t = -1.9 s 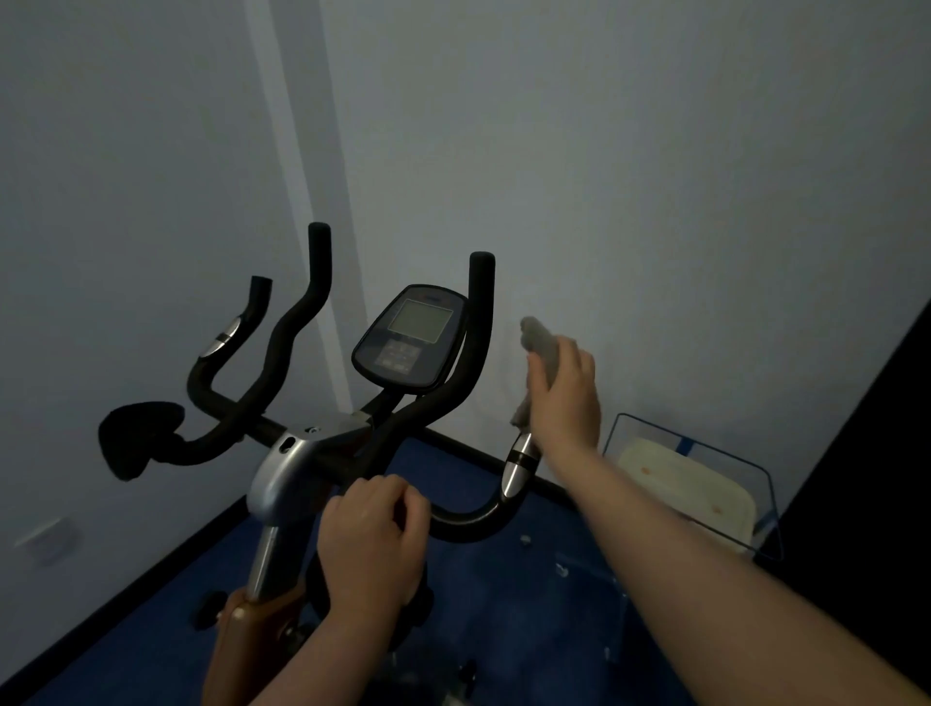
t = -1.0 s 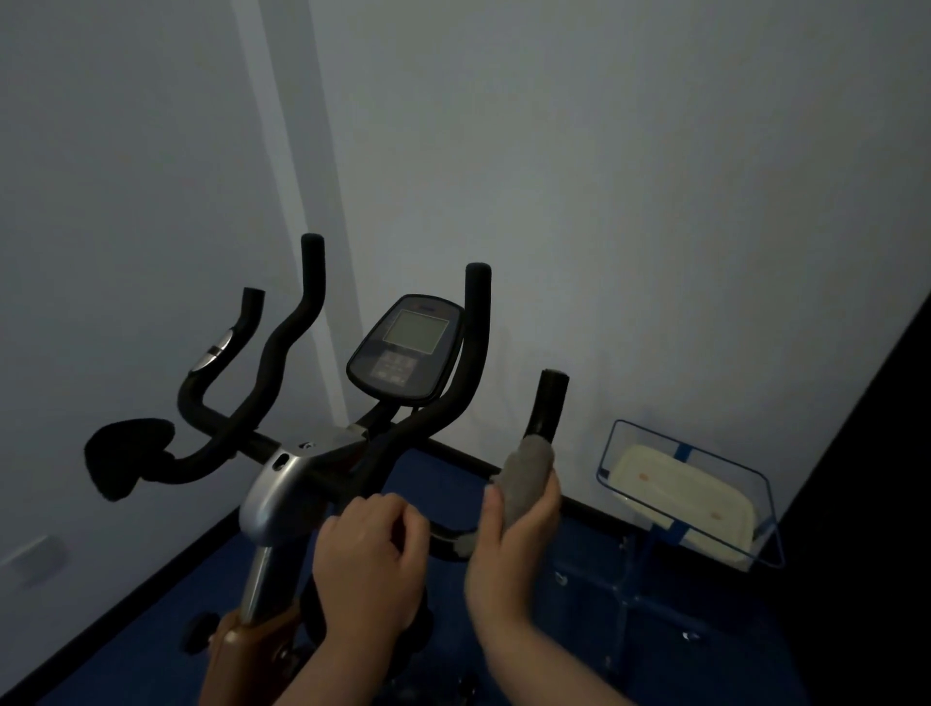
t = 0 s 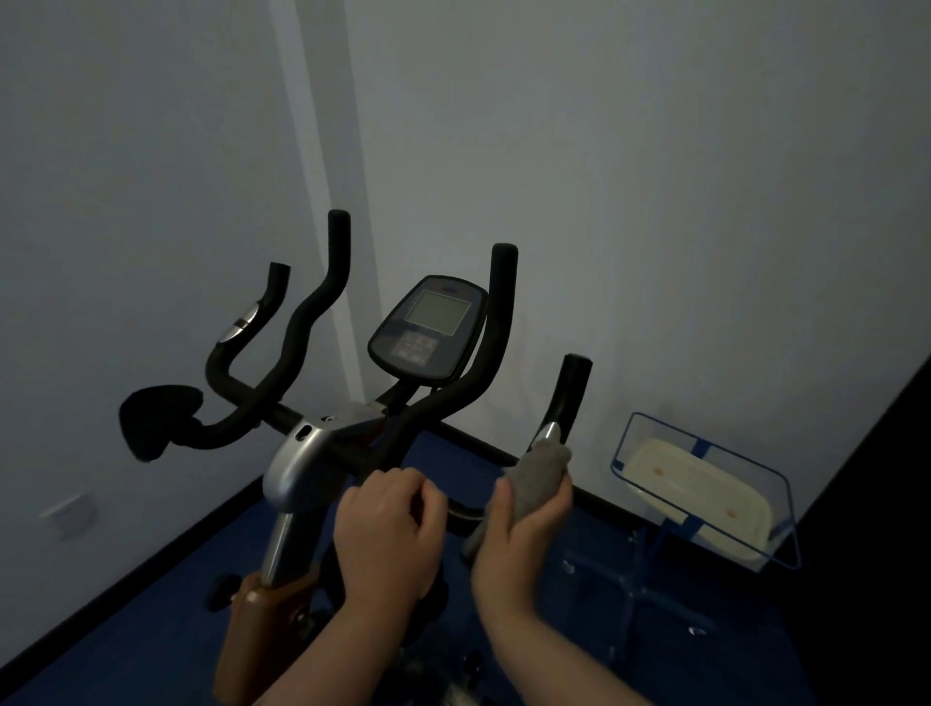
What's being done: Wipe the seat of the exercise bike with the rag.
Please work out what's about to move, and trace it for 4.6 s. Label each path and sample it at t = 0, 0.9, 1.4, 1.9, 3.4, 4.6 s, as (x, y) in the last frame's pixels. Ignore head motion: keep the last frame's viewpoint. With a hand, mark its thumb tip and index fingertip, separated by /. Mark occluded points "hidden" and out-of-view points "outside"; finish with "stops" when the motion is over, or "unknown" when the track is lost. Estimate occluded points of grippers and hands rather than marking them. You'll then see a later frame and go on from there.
gray rag: (534, 477) (549, 451) (551, 451) (549, 437) (575, 375) (507, 478)
left hand: (427, 482)/(430, 511) (429, 481)/(432, 510) (429, 482)/(429, 512) (427, 482)/(430, 510) (428, 483)/(430, 509) (428, 508)/(418, 526)
right hand: (506, 477)/(557, 454) (533, 447)/(561, 434) (538, 452)/(567, 430) (519, 439)/(574, 418) (563, 379)/(596, 359) (460, 515)/(433, 479)

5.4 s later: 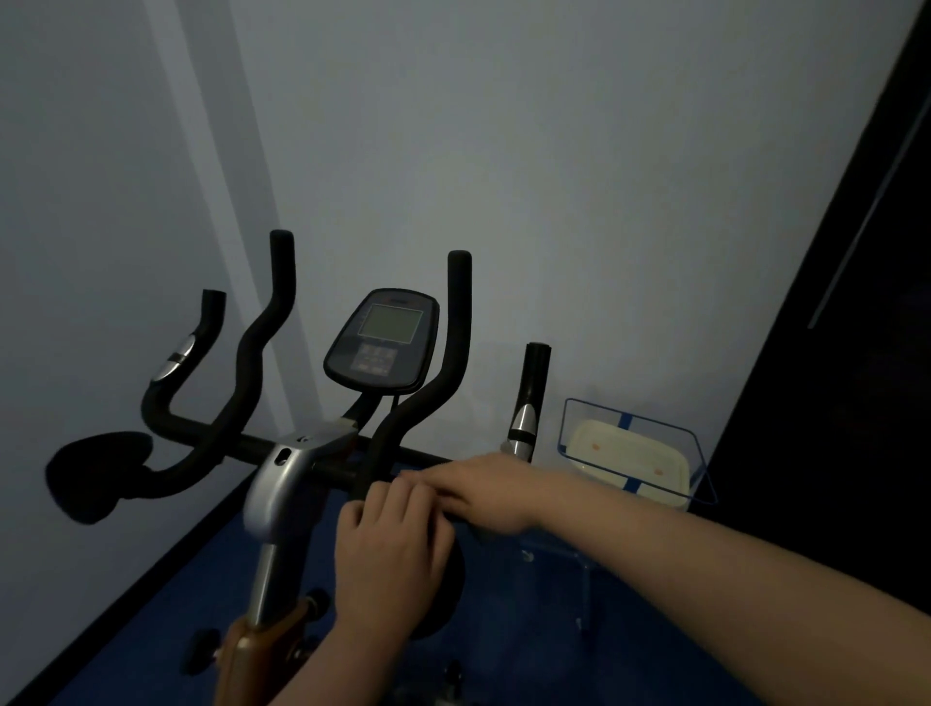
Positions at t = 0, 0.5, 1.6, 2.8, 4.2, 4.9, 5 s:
gray rag: (468, 492) (473, 475) (525, 425) (429, 496) (419, 499) (399, 502) (405, 509)
left hand: (434, 511)/(425, 512) (434, 512)/(425, 512) (431, 509)/(423, 514) (331, 528)/(363, 557) (330, 526)/(368, 563) (340, 526)/(369, 550) (343, 530)/(370, 552)
right hand: (425, 499)/(395, 472) (459, 514)/(420, 485) (507, 444)/(545, 400) (442, 501)/(417, 453) (433, 504)/(404, 472) (417, 493)/(401, 464) (423, 511)/(409, 472)

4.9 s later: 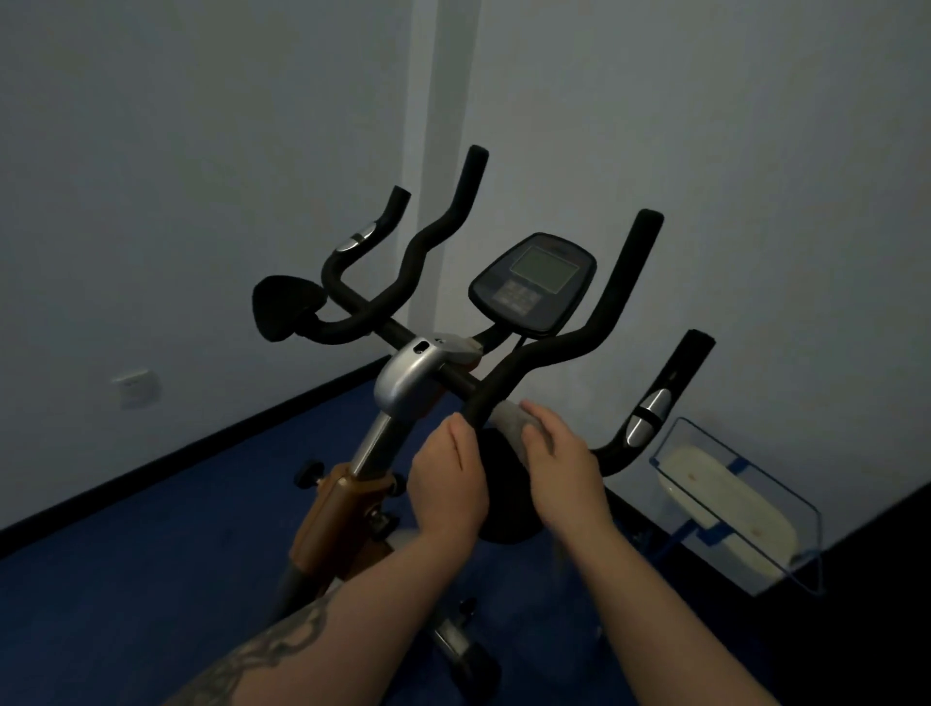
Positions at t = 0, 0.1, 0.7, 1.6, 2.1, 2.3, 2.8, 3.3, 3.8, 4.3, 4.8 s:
gray rag: (511, 424) (518, 431) (508, 459) (504, 490) (515, 409) (523, 419) (544, 434) (539, 436) (533, 432) (515, 417) (521, 411)
left hand: (457, 420)/(473, 452) (459, 424)/(473, 454) (463, 433)/(474, 457) (470, 417)/(498, 401) (483, 384)/(489, 361) (482, 386)/(490, 362) (481, 387)/(489, 362) (479, 387)/(489, 363) (468, 388)/(479, 379) (462, 413)/(471, 398) (461, 414)/(473, 405)
right hand: (531, 422)/(523, 393) (535, 439)/(532, 401) (503, 500)/(502, 444) (503, 522)/(498, 466) (520, 397)/(512, 387) (528, 443)/(520, 398) (551, 443)/(537, 398) (553, 440)/(545, 405) (546, 442)/(538, 398) (537, 440)/(533, 419) (534, 423)/(523, 411)

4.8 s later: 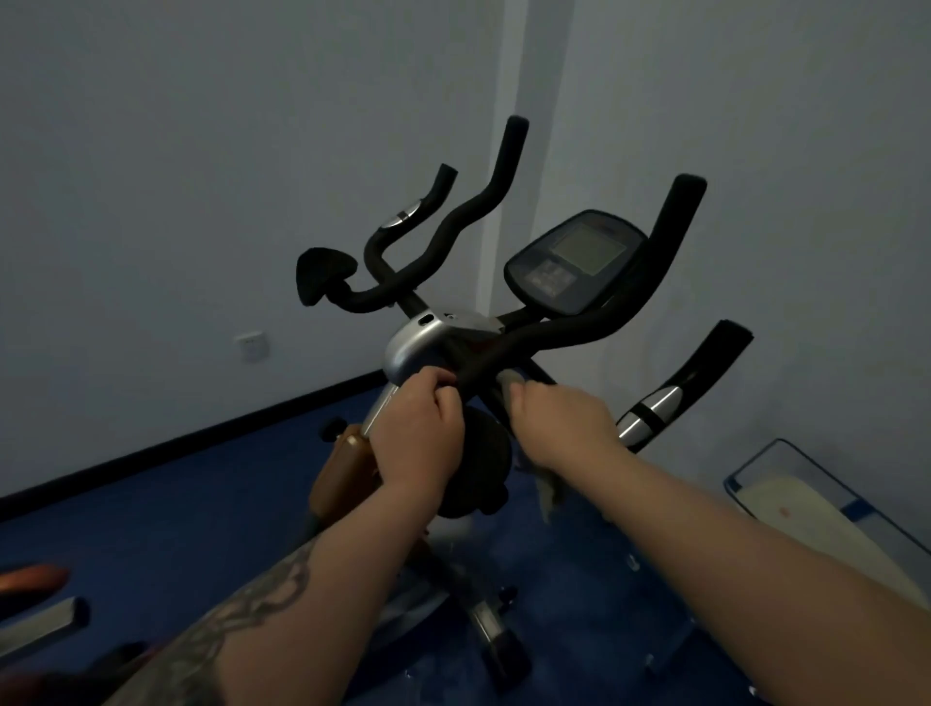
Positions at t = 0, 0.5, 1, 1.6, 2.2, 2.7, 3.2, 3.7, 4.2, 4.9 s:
gray rag: (516, 393) (514, 391) (540, 478) (515, 393) (541, 412) (564, 519) (539, 503) (658, 372) (650, 384) (489, 665)
left hand: (437, 385)/(456, 379) (438, 388)/(459, 381) (439, 389)/(461, 380) (446, 391)/(468, 395) (442, 388)/(466, 398) (440, 390)/(460, 399) (441, 388)/(457, 399) (535, 396)/(545, 406) (531, 397)/(544, 408) (436, 578)/(431, 516)
right hand: (526, 407)/(521, 394) (519, 408)/(521, 390) (525, 403)/(521, 386) (516, 397)/(526, 399) (538, 424)/(540, 413) (527, 407)/(530, 402) (514, 397)/(524, 400) (651, 394)/(641, 367) (608, 416)/(591, 401) (518, 588)/(486, 574)

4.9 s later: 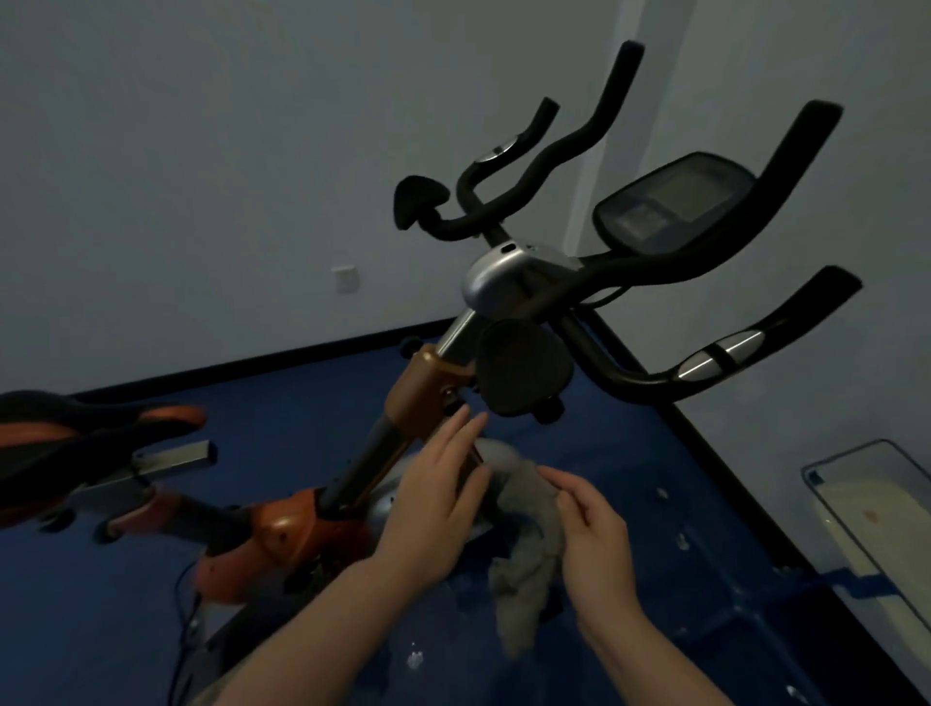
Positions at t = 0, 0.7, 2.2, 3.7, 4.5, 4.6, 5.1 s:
gray rag: (525, 542) (197, 648) outside outside outside outside outside
left hand: (488, 464)/(491, 414) (203, 612)/(200, 618) outside outside outside outside outside
right hand: (561, 490)/(533, 471) (188, 677)/(183, 599) outside outside outside outside/(6, 426) outside/(37, 416)

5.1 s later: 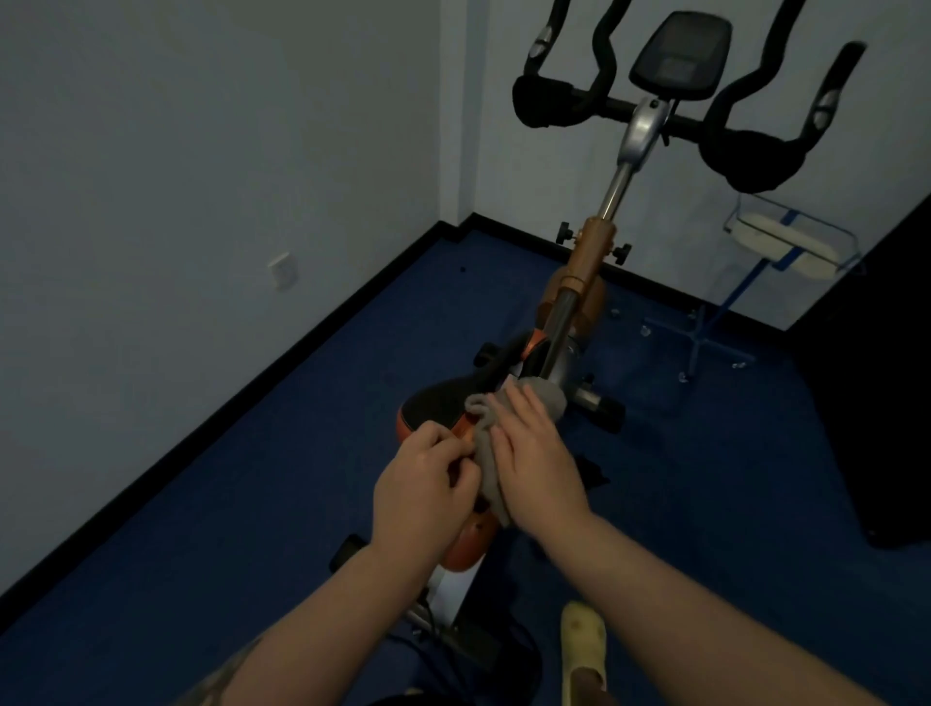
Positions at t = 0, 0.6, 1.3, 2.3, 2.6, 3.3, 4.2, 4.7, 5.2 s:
gray rag: (506, 425) (516, 394) (514, 358) (525, 364) (526, 360) (504, 375) (522, 405) (532, 365) (525, 342)
left hand: (470, 455)/(478, 448) (515, 402)/(524, 408) (489, 409)/(500, 412) (490, 411)/(495, 424) (486, 411)/(494, 423) (500, 449)/(506, 437) (492, 404)/(510, 410) (494, 407)/(511, 415) (484, 407)/(500, 412)
right hand: (494, 421)/(488, 384) (490, 430)/(527, 376) (526, 342)/(555, 326) (517, 392)/(501, 367) (533, 375)/(515, 347) (511, 393)/(488, 363) (519, 410)/(533, 377) (526, 367)/(548, 359) (511, 353)/(532, 320)

